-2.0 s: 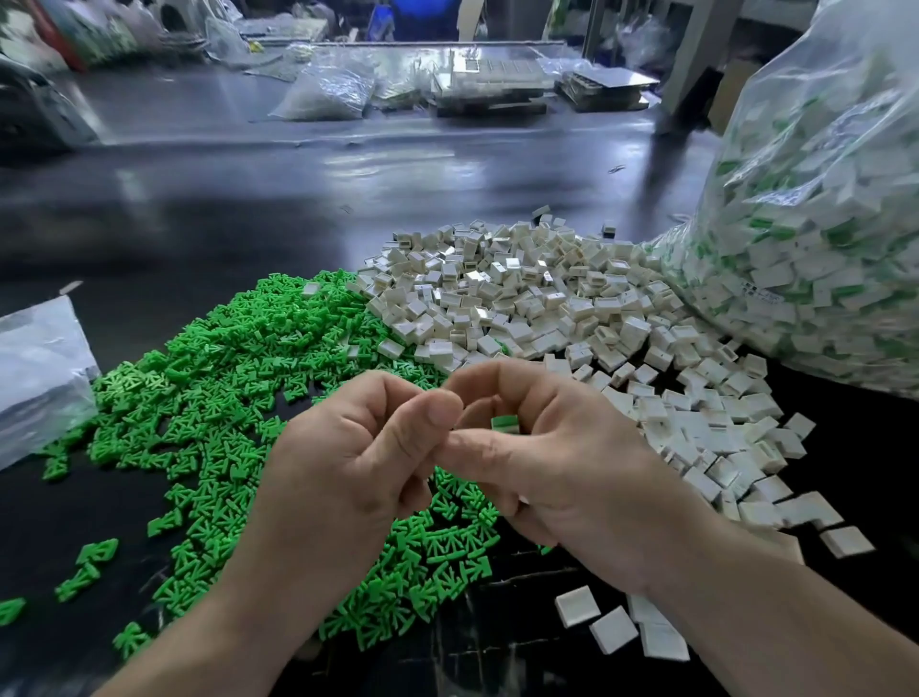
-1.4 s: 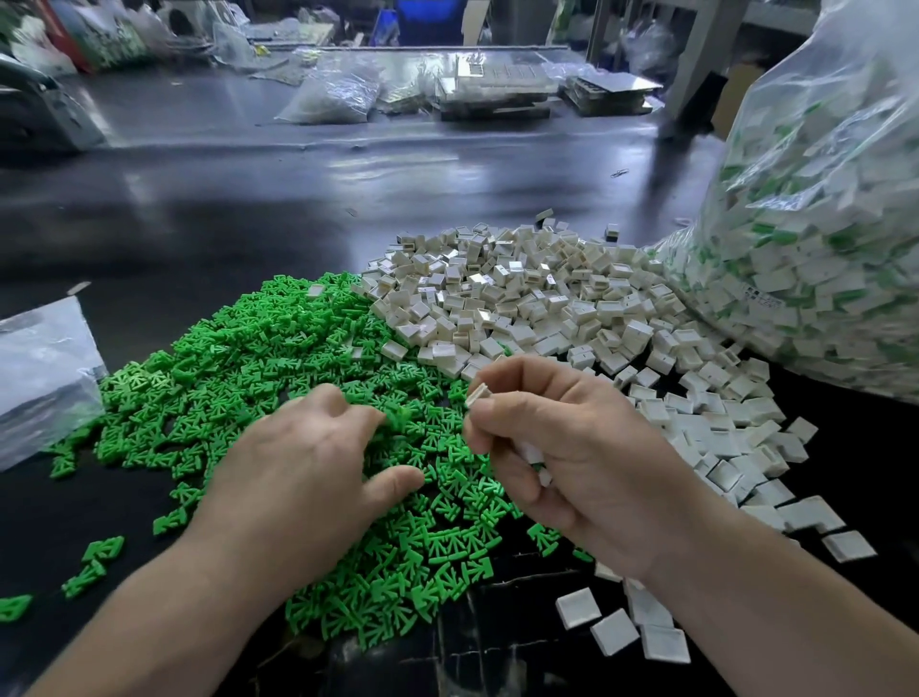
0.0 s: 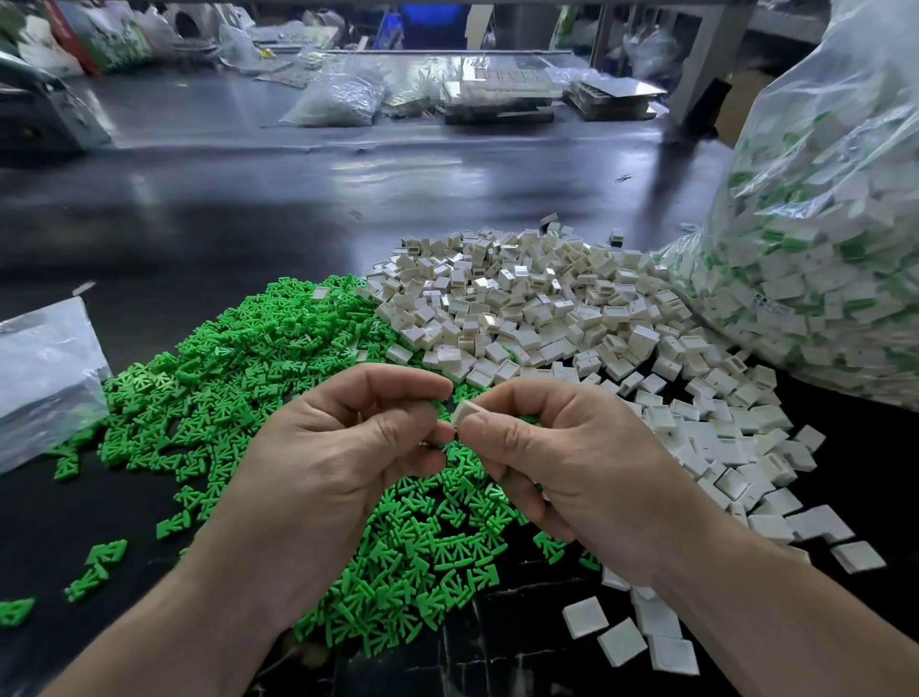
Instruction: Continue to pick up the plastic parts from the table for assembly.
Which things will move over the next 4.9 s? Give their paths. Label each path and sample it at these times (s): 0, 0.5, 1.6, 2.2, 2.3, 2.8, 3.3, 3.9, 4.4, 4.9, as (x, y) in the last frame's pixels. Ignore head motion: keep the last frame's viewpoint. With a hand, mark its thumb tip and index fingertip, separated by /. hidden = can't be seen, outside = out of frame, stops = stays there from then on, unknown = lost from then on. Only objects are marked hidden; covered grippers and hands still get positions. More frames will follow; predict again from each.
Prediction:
bunch of assembled white and green parts: hidden hidden (539, 487) (542, 481) (548, 475) (604, 402) (588, 411) (548, 482) (570, 432) (554, 451)
white plastic cap: (465, 414) (464, 410) (466, 424) (476, 413) (478, 411) (581, 352) hidden hidden hidden hidden
green plastic clip: hidden (454, 410) (463, 419) (467, 408) (468, 406) (565, 355) hidden hidden hidden hidden
white plastic cap: (584, 618) (584, 618) (584, 618) (584, 618) (584, 618) (584, 618) (532, 536) (470, 441) (532, 393) (505, 404)
left hand: (454, 431)/(448, 394) (441, 408)/(453, 397) (468, 431)/(498, 403) (472, 430)/(494, 400) (476, 425)/(489, 390) (507, 476)/(512, 447) (608, 618)/(634, 587) (506, 458)/(467, 428) (420, 454)/(402, 427) (425, 423)/(422, 416)
right hand: (468, 427)/(462, 440) (467, 411)/(460, 437) (471, 422)/(461, 462) (471, 417)/(458, 444) (477, 408)/(476, 446) (571, 353)/(548, 334) (541, 357)/(529, 359) (467, 421)/(465, 449) (519, 381)/(500, 387) (495, 406)/(473, 397)

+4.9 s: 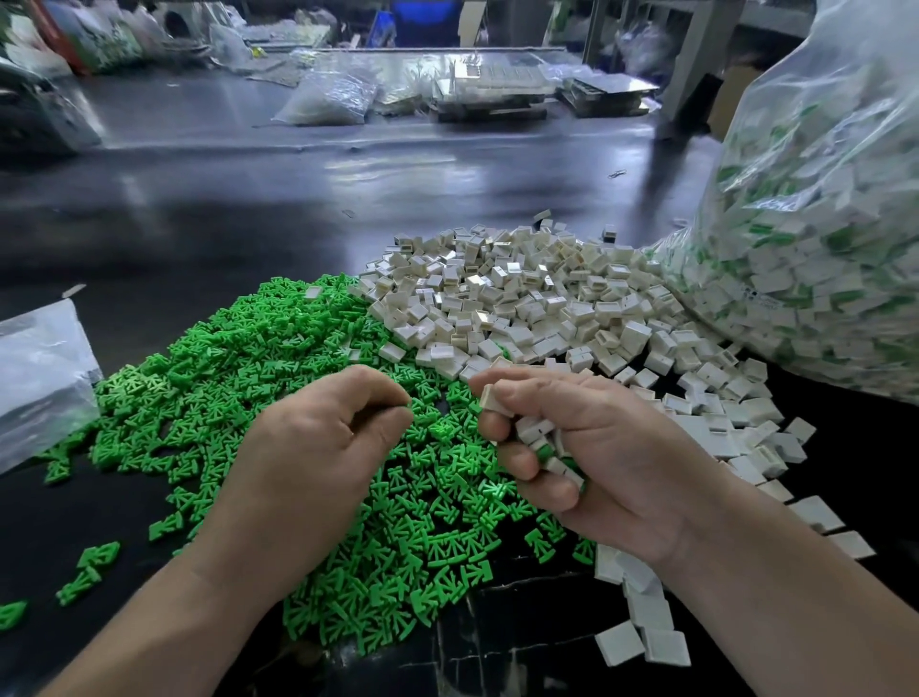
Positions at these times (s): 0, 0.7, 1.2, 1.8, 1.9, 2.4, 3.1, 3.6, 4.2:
bunch of assembled white and green parts: (546, 446) (529, 475) (535, 484) (540, 487) (538, 487) (526, 490) (524, 477) (561, 420) (570, 406)
white plastic cap: (495, 400) (459, 410) (460, 423) (462, 426) (462, 424) (462, 415) (462, 398) (551, 383) hidden
green plastic clip: hidden (438, 402) (442, 424) (450, 427) (450, 425) (450, 410) (450, 392) (532, 382) hidden
left hand: (417, 420)/(414, 413) (425, 415)/(438, 396) (442, 411)/(480, 387) (450, 424)/(485, 403) (454, 424)/(486, 397) (460, 427)/(482, 399) (456, 405)/(478, 377) (465, 434)/(460, 380) (498, 477)/(501, 460)
right hand: (487, 402)/(465, 393) (457, 404)/(473, 441) (465, 418)/(469, 451) (467, 420)/(449, 447) (469, 413)/(441, 436) (458, 410)/(447, 447) (458, 392)/(458, 446) (513, 370)/(522, 385) (527, 334)/(520, 371)

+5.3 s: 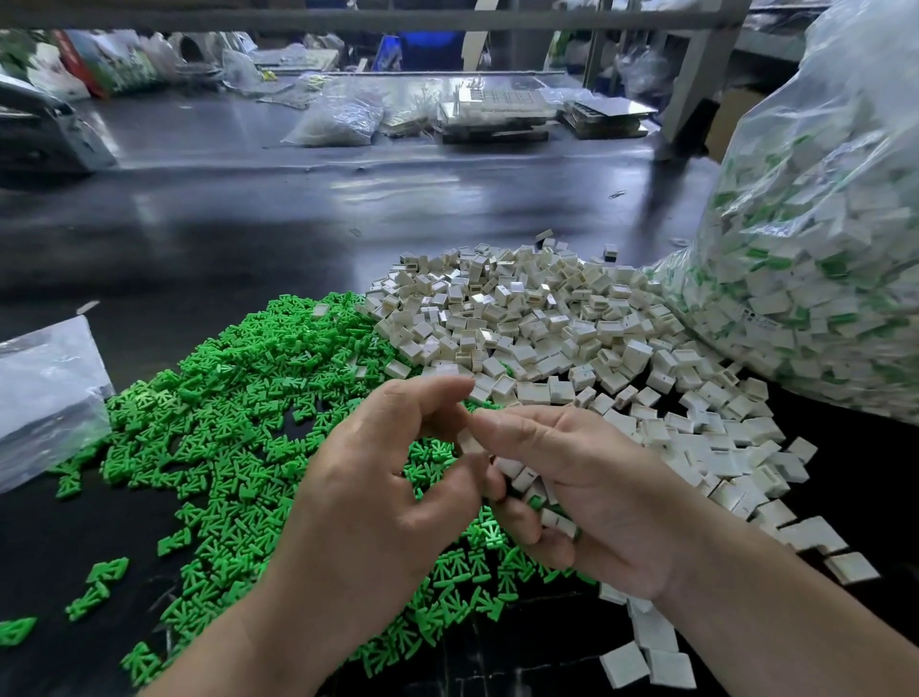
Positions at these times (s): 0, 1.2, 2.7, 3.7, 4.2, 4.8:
bunch of assembled white and green parts: (531, 492) (540, 480) (528, 498) (525, 523) (527, 507) (605, 404)
white plastic cap: (471, 443) (475, 436) (464, 425) (465, 428) (465, 430) (583, 383)
green plastic clip: hidden hidden (450, 428) (451, 429) (452, 430) (563, 380)
left hand: (492, 461)/(479, 381) (415, 429)/(442, 398) (446, 424)/(483, 403) (477, 433)/(476, 433) (464, 456)/(462, 427) (491, 488)/(486, 394)
right hand: (464, 424)/(463, 457) (475, 436)/(477, 445) (474, 409)/(469, 446) (462, 432)/(461, 476) (467, 428)/(472, 470) (575, 349)/(554, 325)

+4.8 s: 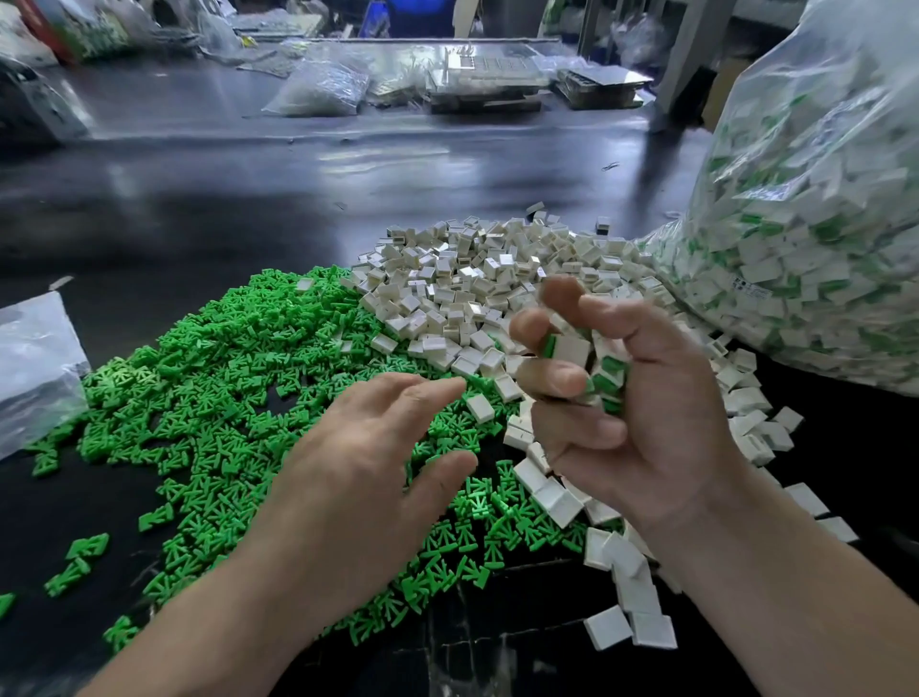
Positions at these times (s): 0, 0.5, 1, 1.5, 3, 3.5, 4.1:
bunch of assembled white and green parts: (592, 371) (571, 396) (523, 465) (538, 432) (524, 450) (520, 457) (520, 466)
white plastic cap: (480, 408) (461, 397) (439, 385) (476, 385) (461, 396) (460, 398) (449, 405)
green plastic clip: hidden hidden hidden hidden (410, 392) (433, 394) (426, 406)
left hand: (477, 458)/(473, 364) (469, 455)/(468, 449) (453, 397)/(452, 366) (441, 399)/(423, 377) (412, 385)/(405, 392) (430, 411)/(444, 384) (422, 381)/(459, 377)
right hand: (562, 314)/(540, 290) (521, 342)/(520, 342) (455, 402)/(425, 384) (474, 382)/(483, 398) (452, 394)/(461, 407) (452, 393)/(459, 412) (453, 398)/(452, 421)

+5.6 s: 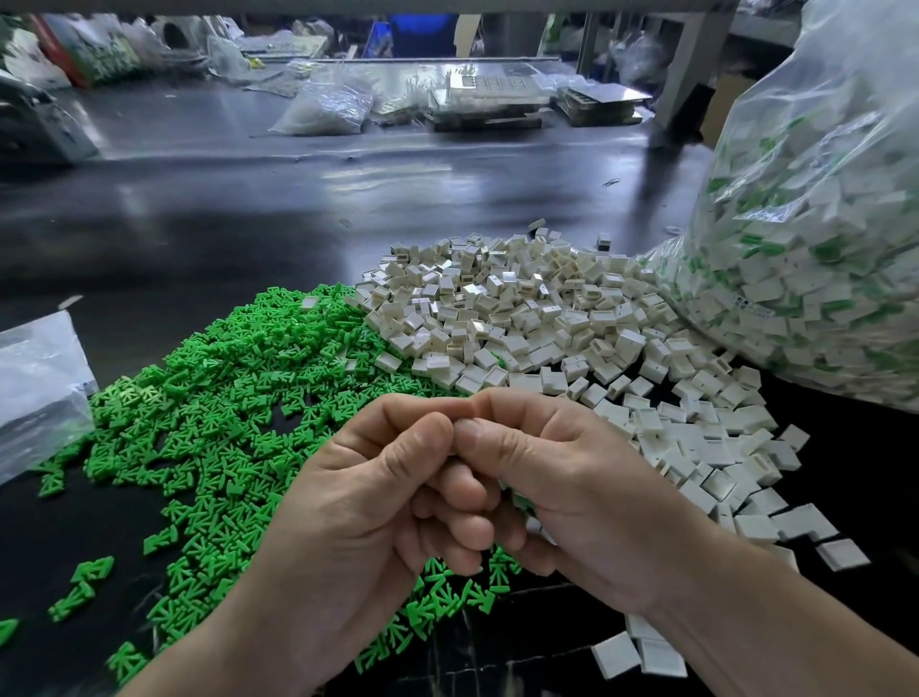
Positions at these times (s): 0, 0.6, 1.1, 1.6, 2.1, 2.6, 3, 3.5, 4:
bunch of assembled white and green parts: (528, 514) (526, 494) (603, 390) (595, 402) (572, 420) (529, 490) (549, 463) (542, 461) (534, 479)
white plastic cap: hidden (461, 419) (584, 351) hidden hidden hidden hidden hidden hidden
green plastic clip: hidden (450, 416) (565, 352) hidden hidden hidden hidden hidden hidden
white plastic cap: hidden hidden hidden hidden hidden (456, 423) (482, 418) (480, 404) (466, 413)
left hand: (460, 446)/(479, 416) (461, 436)/(469, 401) (510, 497)/(531, 404) (539, 555)/(561, 512) (475, 472)/(486, 463) (465, 431)/(466, 405) (437, 434)/(397, 394) (408, 443)/(411, 444) (411, 425)/(419, 392)
right hand: (449, 426)/(424, 445) (461, 412)/(467, 460) (576, 339)/(542, 314) (548, 343)/(546, 347) (513, 366)/(524, 372) (456, 419)/(472, 467) (476, 411)/(479, 421) (479, 407)/(485, 421) (463, 411)/(475, 436)

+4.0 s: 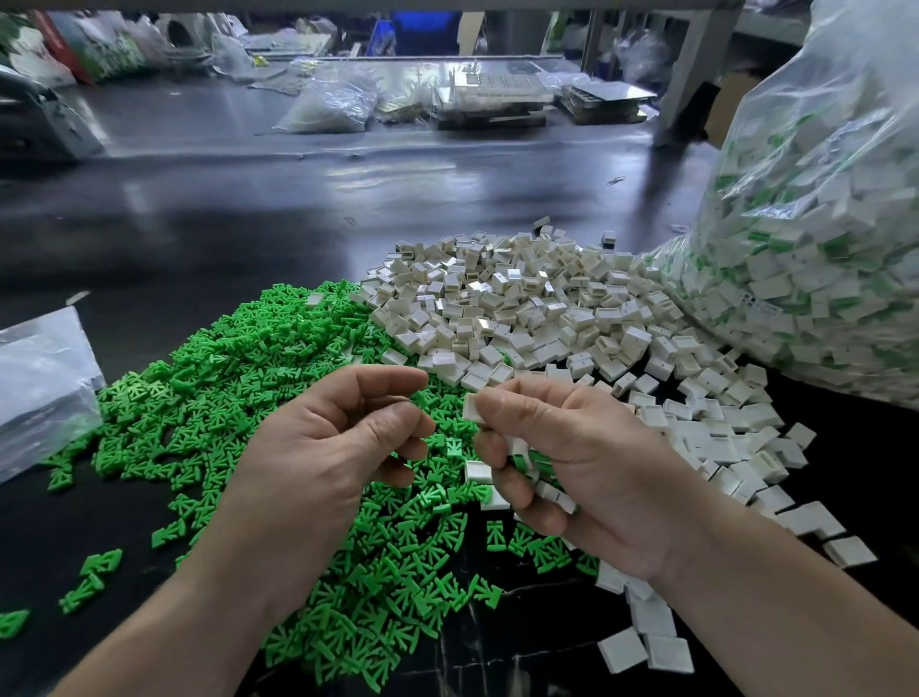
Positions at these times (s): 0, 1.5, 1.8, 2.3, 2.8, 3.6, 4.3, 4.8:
bunch of assembled white and green parts: (541, 474) (529, 492) (531, 495) (534, 498) (528, 503) (576, 416) (525, 485) (538, 482)
white plastic cap: (474, 408) (457, 432) (461, 431) hidden hidden hidden hidden hidden
white plastic cap: (480, 471) hidden hidden hidden hidden (482, 475) (463, 450) (466, 429)
left hand: (419, 419)/(427, 387) (459, 447)/(461, 420) (453, 417)/(489, 403) (460, 427)/(487, 405) (472, 438)/(481, 418) (491, 486)/(485, 471) (462, 439)/(480, 407) (456, 427)/(460, 409)
right hand: (471, 406)/(483, 431) (458, 428)/(463, 448) (463, 423)/(447, 450) (461, 421)/(460, 448) (453, 420)/(460, 457) (536, 356)/(540, 371) (450, 426)/(439, 436) (467, 424)/(457, 437)

